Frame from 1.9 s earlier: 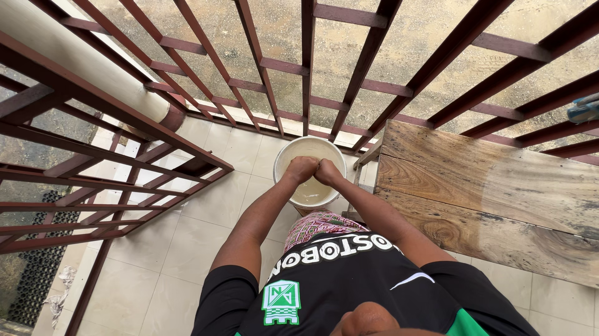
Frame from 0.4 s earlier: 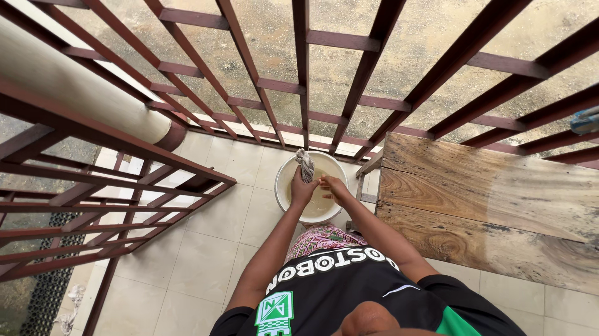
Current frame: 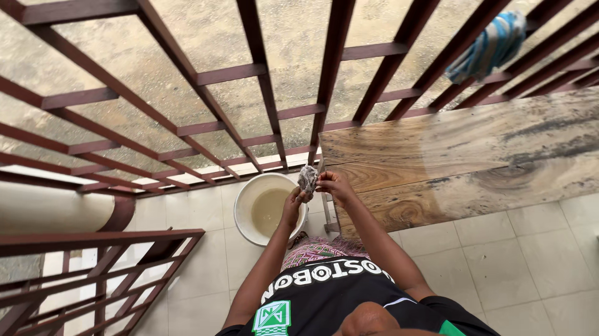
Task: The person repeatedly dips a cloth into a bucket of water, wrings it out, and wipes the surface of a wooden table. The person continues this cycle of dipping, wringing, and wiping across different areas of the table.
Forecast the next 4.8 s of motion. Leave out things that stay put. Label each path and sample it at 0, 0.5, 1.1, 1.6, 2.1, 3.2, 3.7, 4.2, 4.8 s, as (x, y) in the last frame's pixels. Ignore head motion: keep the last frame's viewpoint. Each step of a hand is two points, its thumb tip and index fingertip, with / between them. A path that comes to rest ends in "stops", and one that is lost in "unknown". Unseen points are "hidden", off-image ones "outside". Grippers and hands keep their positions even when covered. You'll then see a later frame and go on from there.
small brown and white cloth: (308, 178) (397, 206) (448, 224) (434, 234) (434, 218) (470, 199) (476, 182) (456, 133) (449, 159)
left hand: (304, 191)/(308, 186) (383, 201)/(382, 195) (420, 199)/(416, 197) (407, 213)/(398, 209) (401, 210)/(399, 202) (430, 184)/(439, 192) (432, 198)/(417, 190) (441, 200)/(421, 188) (442, 198)/(422, 187)
right hand: (319, 180)/(320, 179) (418, 207)/(418, 205) (476, 245)/(471, 232) (467, 236)/(462, 223) (463, 225)/(466, 219) (487, 188)/(486, 187) (474, 195)/(469, 185) (463, 138)/(458, 135) (454, 163)/(450, 160)

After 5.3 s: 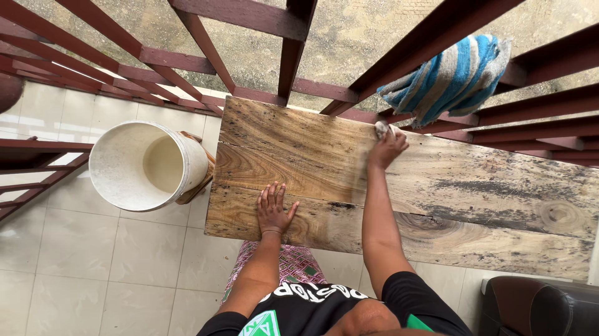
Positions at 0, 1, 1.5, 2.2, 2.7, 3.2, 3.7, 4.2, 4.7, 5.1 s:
small brown and white cloth: (385, 131) (352, 169) (351, 157) (332, 195) (296, 238) (318, 238) (363, 243) (378, 228) (366, 215) (324, 205)
right hand: (377, 132)/(380, 126) (353, 175)/(352, 171) (352, 157)/(354, 154) (333, 202)/(331, 197) (293, 252)/(290, 245) (316, 247)/(315, 241) (361, 247)/(363, 239) (371, 225)/(371, 228) (364, 218)/(363, 214) (322, 213)/(321, 212)

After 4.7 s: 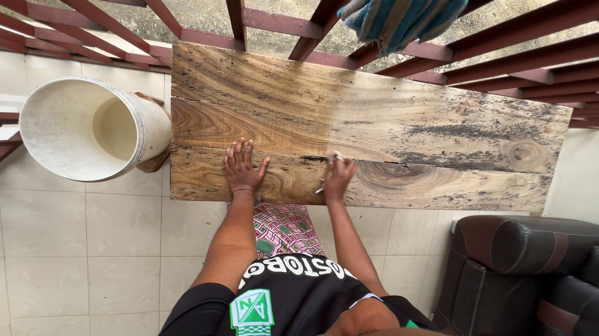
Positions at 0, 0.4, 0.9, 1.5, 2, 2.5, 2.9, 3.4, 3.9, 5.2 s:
small brown and white cloth: (335, 160) (291, 153) (310, 141) (304, 130) (332, 136) (335, 119) (349, 89) (340, 69) (310, 61) (347, 139)
right hand: (333, 163)/(332, 159) (290, 161)/(289, 159) (309, 148)/(306, 144) (301, 139)/(302, 139) (330, 139)/(329, 140) (332, 121)/(331, 121) (349, 87)/(349, 87) (336, 69)/(337, 68) (311, 65)/(309, 60) (348, 140)/(346, 143)

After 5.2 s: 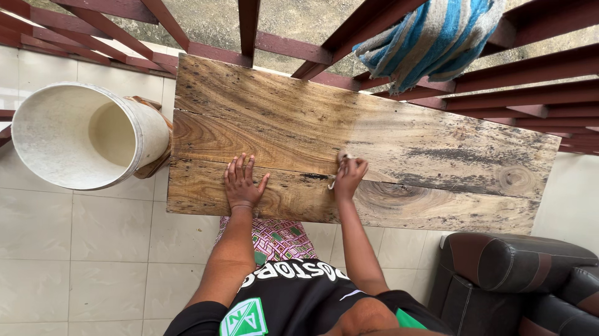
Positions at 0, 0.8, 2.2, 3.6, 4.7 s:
small brown and white cloth: (345, 161) (365, 188) (323, 188) (234, 154) (171, 147)
left hand: (267, 175)/(252, 156) (268, 174)/(253, 156) (241, 178)/(231, 170) (162, 177)/(171, 184) (155, 177)/(156, 184)
right hand: (346, 162)/(344, 164) (363, 193)/(362, 190) (320, 196)/(319, 190) (230, 157)/(232, 155) (176, 153)/(170, 153)

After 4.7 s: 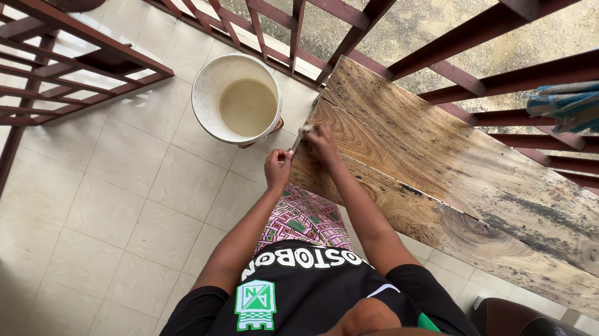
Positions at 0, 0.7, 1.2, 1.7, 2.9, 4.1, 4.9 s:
small brown and white cloth: (307, 132) (317, 103) (344, 108) (349, 59) (338, 55) (322, 140) (253, 117)
left hand: (291, 152)/(286, 158) (316, 152)/(308, 133) (321, 155)/(308, 133) (322, 157)/(308, 134) (325, 157)/(309, 134) (318, 156)/(311, 133) (222, 127)/(225, 125)
right hand: (308, 138)/(304, 136) (313, 101)/(314, 107) (347, 111)/(346, 110) (346, 64)/(343, 61) (336, 62)/(331, 60) (328, 127)/(323, 121) (270, 115)/(270, 111)

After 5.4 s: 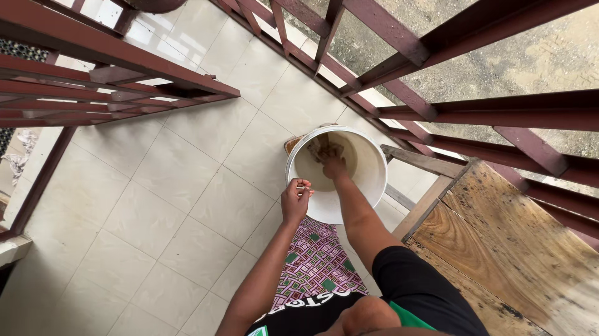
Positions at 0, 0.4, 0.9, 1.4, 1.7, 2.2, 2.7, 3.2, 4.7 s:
small brown and white cloth: (325, 149) (313, 181) (336, 203) (359, 194) (362, 190) (356, 177) (354, 174) (352, 181) (359, 177)
left hand: (307, 187)/(307, 184) (312, 174)/(309, 175) (343, 174)/(350, 191) (368, 176)/(369, 178) (367, 180)/(370, 178) (370, 185)/(369, 191) (363, 183)/(351, 182) (357, 190)/(350, 188) (352, 175)/(351, 171)
right hand: (325, 165)/(321, 151) (309, 184)/(310, 180) (340, 213)/(337, 209) (366, 171)/(355, 162) (374, 171)/(355, 160) (346, 171)/(335, 160) (353, 157)/(351, 152) (367, 201)/(358, 176) (355, 190)/(356, 187)

